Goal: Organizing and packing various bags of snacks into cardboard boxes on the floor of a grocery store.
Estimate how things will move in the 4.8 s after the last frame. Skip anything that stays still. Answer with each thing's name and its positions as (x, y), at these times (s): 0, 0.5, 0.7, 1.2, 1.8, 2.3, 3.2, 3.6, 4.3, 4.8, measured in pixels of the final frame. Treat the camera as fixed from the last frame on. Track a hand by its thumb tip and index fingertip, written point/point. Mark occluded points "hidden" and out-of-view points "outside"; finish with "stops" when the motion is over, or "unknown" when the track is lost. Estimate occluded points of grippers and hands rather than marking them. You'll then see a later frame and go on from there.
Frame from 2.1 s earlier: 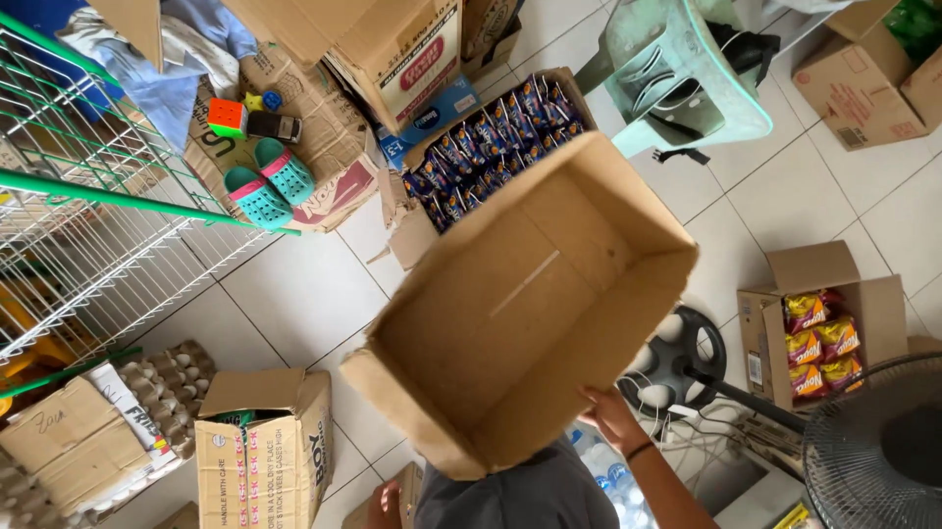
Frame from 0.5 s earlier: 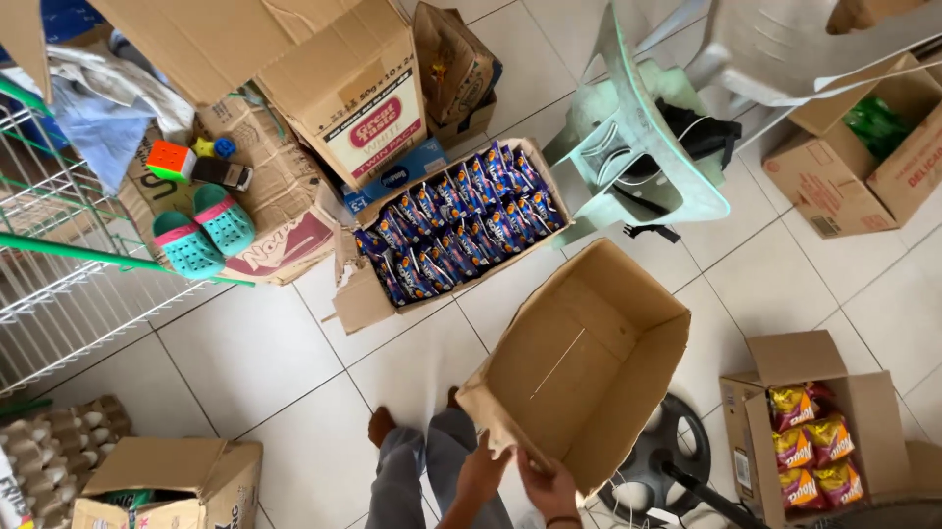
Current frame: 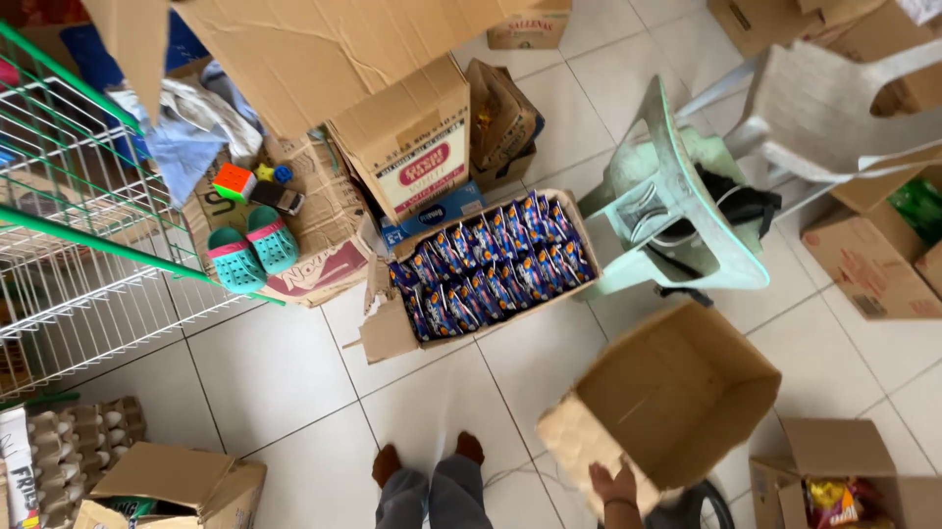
shallow empty cardboard box: (665, 408) (594, 442) stops
purple Cheese Ring snack bag: hidden hidden hidden hidden hidden hidden outside (223, 23) outside outside
right hand: (617, 455)/(597, 461) (518, 477)/(519, 471) (475, 446)/(476, 441) (329, 423)/(339, 422) (202, 241)/(210, 239) (164, 173)/(150, 138) (173, 160)/(183, 141) (266, 67)/(305, 36) outside outside

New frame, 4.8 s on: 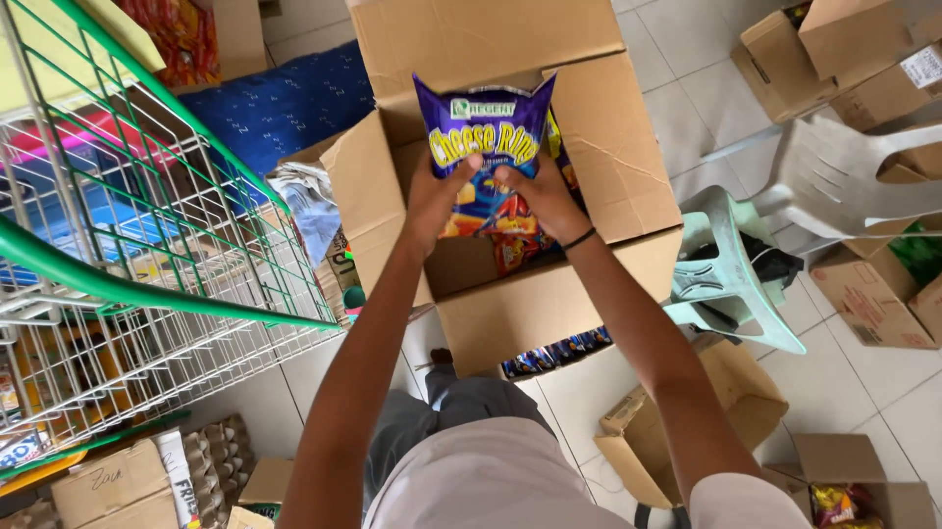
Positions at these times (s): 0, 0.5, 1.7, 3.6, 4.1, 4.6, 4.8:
purple Cheese Ring snack bag: (483, 154) (449, 213) outside outside stops
left hand: (482, 163)/(469, 144) (465, 224)/(403, 184) outside outside (486, 239)/(457, 173) (524, 221)/(508, 190) (531, 225)/(511, 186)
right hand: (502, 172)/(500, 144) (470, 184)/(511, 35) unknown

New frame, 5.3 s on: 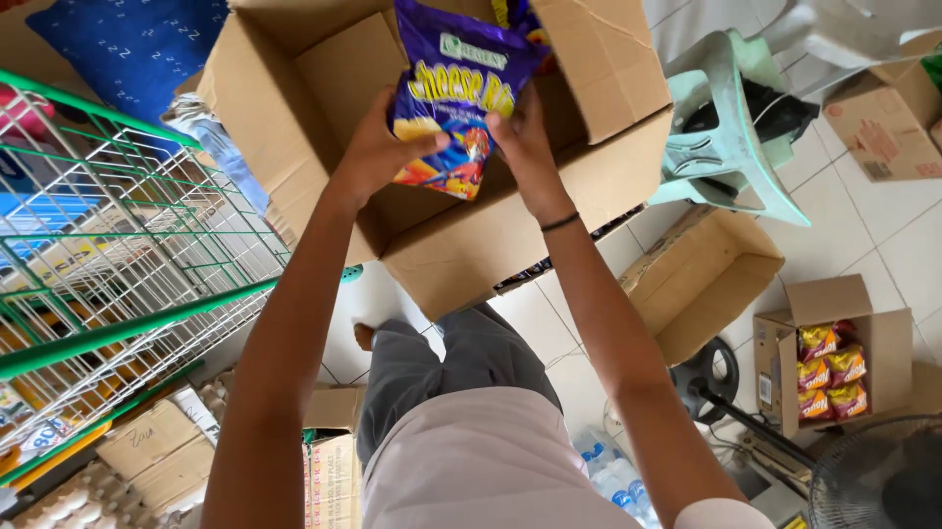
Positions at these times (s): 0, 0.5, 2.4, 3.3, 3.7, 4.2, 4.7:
purple Cheese Ring snack bag: (456, 103) (428, 124) hidden outside outside outside outside
left hand: (446, 143)/(417, 102) (403, 103)/(400, 94) outside outside outside outside outside
right hand: (483, 127)/(504, 88) (472, 35)/outside unknown

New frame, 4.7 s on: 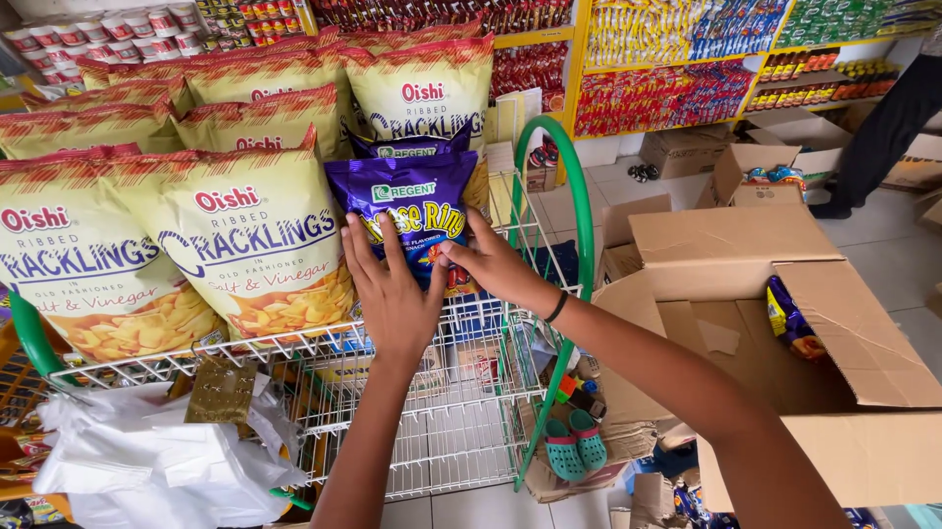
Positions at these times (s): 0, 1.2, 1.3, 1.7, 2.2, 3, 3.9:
large open cardboard box with flaps: (743, 345) (743, 345) (743, 345) (743, 293) (689, 340) stops
purple Cheese Ring snack bag: (792, 319) (792, 319) (792, 319) (792, 319) (823, 274) (833, 239) (872, 216)
left hand: (442, 255)/(380, 215) (776, 287)/(750, 244) (758, 301)/(732, 270) (744, 333)/(722, 314) (774, 343)/(739, 332) (705, 297)/(699, 291) (719, 294)/(709, 275)
right hand: (446, 245)/(446, 209) (805, 312)/(795, 308) (760, 354)/(755, 352) (831, 354)/(869, 322) (859, 359)/(880, 361) (787, 248)/(776, 266) (814, 168)/(830, 199)

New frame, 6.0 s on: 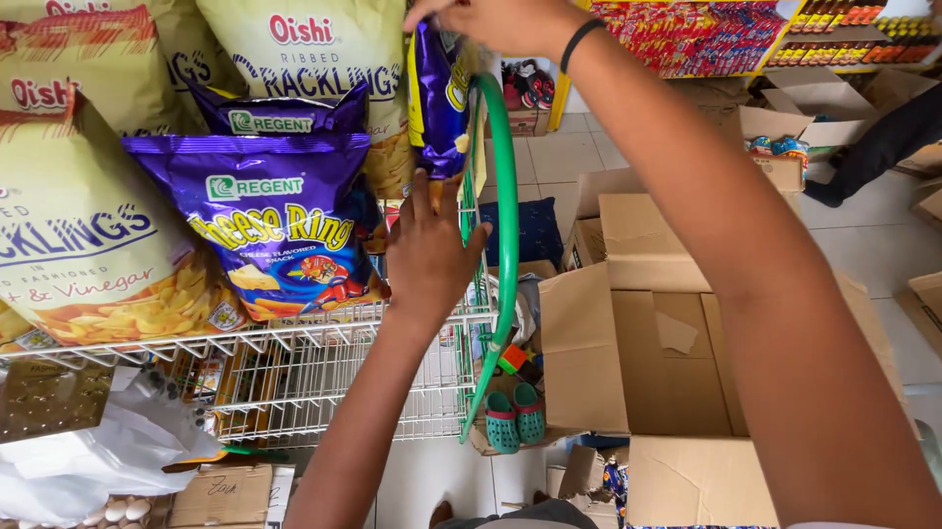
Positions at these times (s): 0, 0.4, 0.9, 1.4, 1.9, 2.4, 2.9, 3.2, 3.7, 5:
large open cardboard box with flaps: (692, 353) (692, 353) (692, 353) (692, 353) (692, 353) (692, 353) (703, 338) (665, 316) (879, 439) hidden
purple Cheese Ring snack bag: (440, 96) (437, 108) (435, 88) (435, 96) (452, 127) hidden hidden hidden hidden hidden
left hand: (484, 225)/(446, 177) (475, 230)/(435, 179) (476, 219)/(441, 154) (486, 236)/(443, 184) (461, 496)/(457, 477) outside (627, 362)/(587, 329) (610, 348)/(591, 341) (889, 461)/(868, 414) outside

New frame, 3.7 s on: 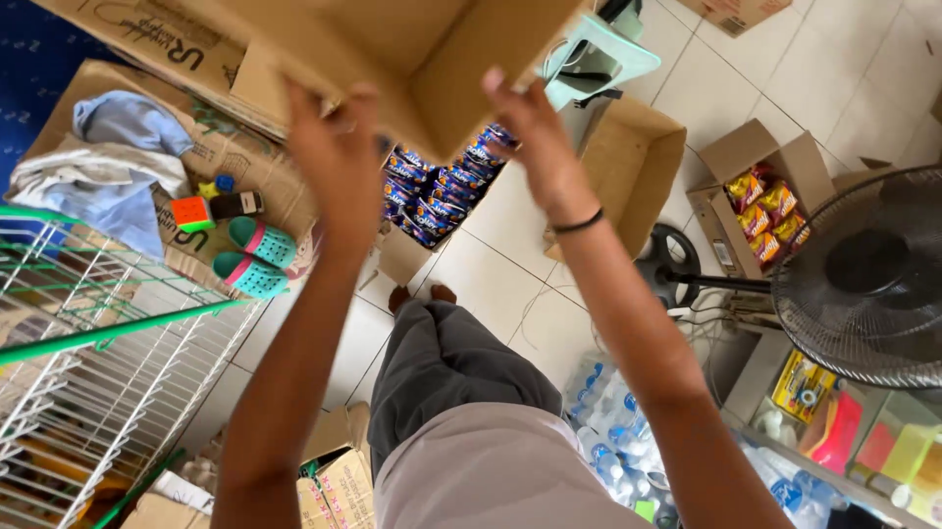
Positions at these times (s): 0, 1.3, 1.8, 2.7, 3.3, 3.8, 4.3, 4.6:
large open cardboard box with flaps: (397, 51) hidden (363, 57) (257, 24) stops
cardboard box of small blue snack packs: (439, 188) (439, 188) (439, 188) (450, 147) (472, 178) (467, 195) (445, 117) (437, 93)
left hand: (367, 86)/(320, 48) (506, 433)/(504, 431) (507, 434)/(506, 436) (423, 232)/(412, 239) (457, 278)/(430, 279) (469, 293)/(442, 300) (436, 210)/(410, 214) (427, 182)/(401, 187)

